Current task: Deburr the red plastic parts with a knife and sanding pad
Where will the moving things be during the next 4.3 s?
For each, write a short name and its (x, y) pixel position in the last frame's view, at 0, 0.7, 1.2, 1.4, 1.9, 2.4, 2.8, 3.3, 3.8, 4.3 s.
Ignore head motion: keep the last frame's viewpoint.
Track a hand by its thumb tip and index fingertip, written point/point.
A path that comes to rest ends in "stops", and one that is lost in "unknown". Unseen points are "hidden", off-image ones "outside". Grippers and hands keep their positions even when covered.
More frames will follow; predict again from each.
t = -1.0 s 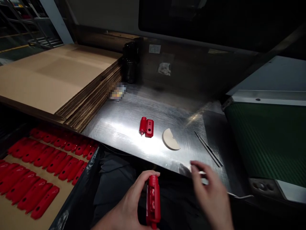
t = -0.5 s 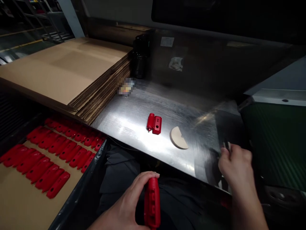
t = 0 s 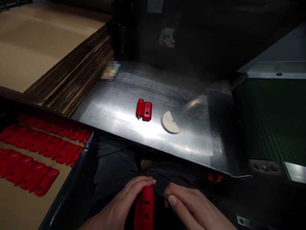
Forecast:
red plastic part: (145, 208) (141, 216) (140, 216) (140, 215) (139, 215) (138, 215) (138, 216) stops
slim utility knife: (165, 195) (151, 203) (149, 200) (149, 199) (148, 199) (148, 198) (147, 197) (147, 201) stops
left hand: outside/(151, 183) outside/(147, 190) outside/(145, 188) outside/(145, 187) outside/(144, 187) outside/(144, 186) outside/(140, 183) outside/(144, 187) stops
right hand: (165, 199)/(162, 211) (151, 204)/(150, 215) (150, 202)/(147, 211) (153, 202)/(146, 203) (153, 202)/(144, 200) (152, 201)/(144, 199) (153, 200)/(146, 199) (150, 203)/(151, 215) (149, 205)/(148, 215) (151, 205)/(148, 212)

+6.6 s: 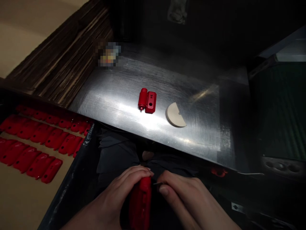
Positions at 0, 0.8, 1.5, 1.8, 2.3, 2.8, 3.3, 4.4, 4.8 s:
red plastic part: (142, 203) (142, 203) (144, 204) (144, 206) (145, 206) (145, 202) (143, 188) (131, 137) (131, 136)
slim utility knife: (158, 183) (153, 185) (153, 188) (154, 190) (155, 192) (170, 183) (222, 140) (216, 130) (216, 130)
beige half-round sanding pad: (175, 116) (175, 116) (175, 116) (175, 116) (175, 116) (175, 116) (175, 116) (155, 143) (154, 143)
left hand: outside/(146, 174) outside/(146, 172) outside/(146, 174) outside/(148, 176) outside/(151, 177) outside/(151, 172) (145, 219)/(142, 159) (143, 151)/(123, 127) (145, 150)/(124, 128)
right hand: (158, 184)/(158, 200) (156, 186)/(155, 199) (155, 186)/(152, 198) (156, 189)/(153, 201) (157, 189)/(156, 202) (154, 183)/(159, 183) (216, 141)/(213, 129) (154, 150)/(152, 152) (153, 149)/(151, 150)

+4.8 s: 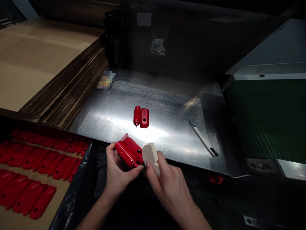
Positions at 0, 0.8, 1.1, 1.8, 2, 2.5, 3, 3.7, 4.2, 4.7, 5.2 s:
red plastic part: (129, 153) (129, 153) (129, 152) (125, 152) (133, 170) (120, 149) (111, 118) stops
red plastic part: (141, 117) (141, 117) (141, 117) (141, 117) (141, 117) (141, 117) (142, 121) (151, 170) (152, 191) (152, 201) (151, 201)
slim utility knife: (204, 139) (204, 139) (204, 139) (204, 139) (204, 139) (204, 139) (204, 139) (200, 132) (193, 154) (159, 183) (158, 181)
beige half-round sanding pad: (151, 157) (148, 160) (150, 152) (174, 133) stops
left hand: (143, 165)/(122, 145) (141, 163)/(122, 144) (140, 164)/(121, 144) (126, 161)/(118, 139) (125, 200)/(128, 148) (115, 160)/(115, 132) (120, 130)/(108, 104) (157, 201)/(146, 145) (155, 223)/(153, 162) outside/(157, 171) outside/(155, 167)
right hand: (150, 163)/(148, 164) (149, 163)/(145, 162) (150, 164)/(146, 158) (173, 142)/(175, 143) (150, 184)/(135, 174) (136, 146)/(134, 147) (141, 136)/(147, 109) (201, 130)/(203, 132) (197, 153)/(189, 154) (161, 183)/(162, 196) (160, 182)/(162, 196)

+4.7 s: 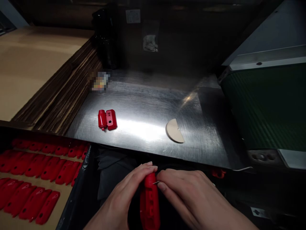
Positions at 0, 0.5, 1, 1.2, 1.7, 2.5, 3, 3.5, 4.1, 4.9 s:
red plastic part: (150, 201) (149, 201) (150, 205) (151, 207) (152, 210) (152, 206) (152, 207) (153, 208) (152, 202) (152, 187)
slim utility knife: (158, 182) (156, 180) (159, 186) (160, 188) (161, 191) (161, 185) (161, 186) (162, 190) (177, 181) (203, 130)
left hand: outside/(153, 170) outside/(151, 166) outside/(155, 173) outside/(155, 175) outside/(159, 177) outside/(155, 173) outside/(156, 172) outside/(160, 174) (145, 217)/(160, 173) (156, 222)/(147, 158)
right hand: (158, 182)/(161, 195) (157, 181)/(160, 195) (160, 187)/(162, 199) (160, 190)/(162, 202) (163, 194)/(164, 206) (164, 186)/(162, 199) (163, 188)/(162, 198) (163, 190)/(168, 208) (160, 184)/(165, 192) (202, 134)/(201, 124)

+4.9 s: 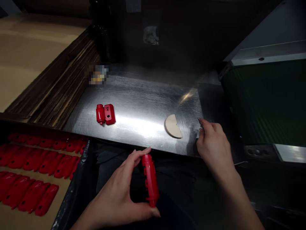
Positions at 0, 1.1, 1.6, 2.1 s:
red plastic part: (150, 180) (130, 147) (131, 147) (133, 150)
beige half-round sanding pad: (172, 127) (152, 154) (153, 150) (157, 138)
left hand: (153, 212)/(146, 152) (142, 157)/(121, 139) (142, 157)/(120, 139) (136, 156)/(124, 138)
right hand: (200, 129)/(199, 120) (150, 159)/(151, 166) (152, 161)/(149, 164) (157, 144)/(157, 150)

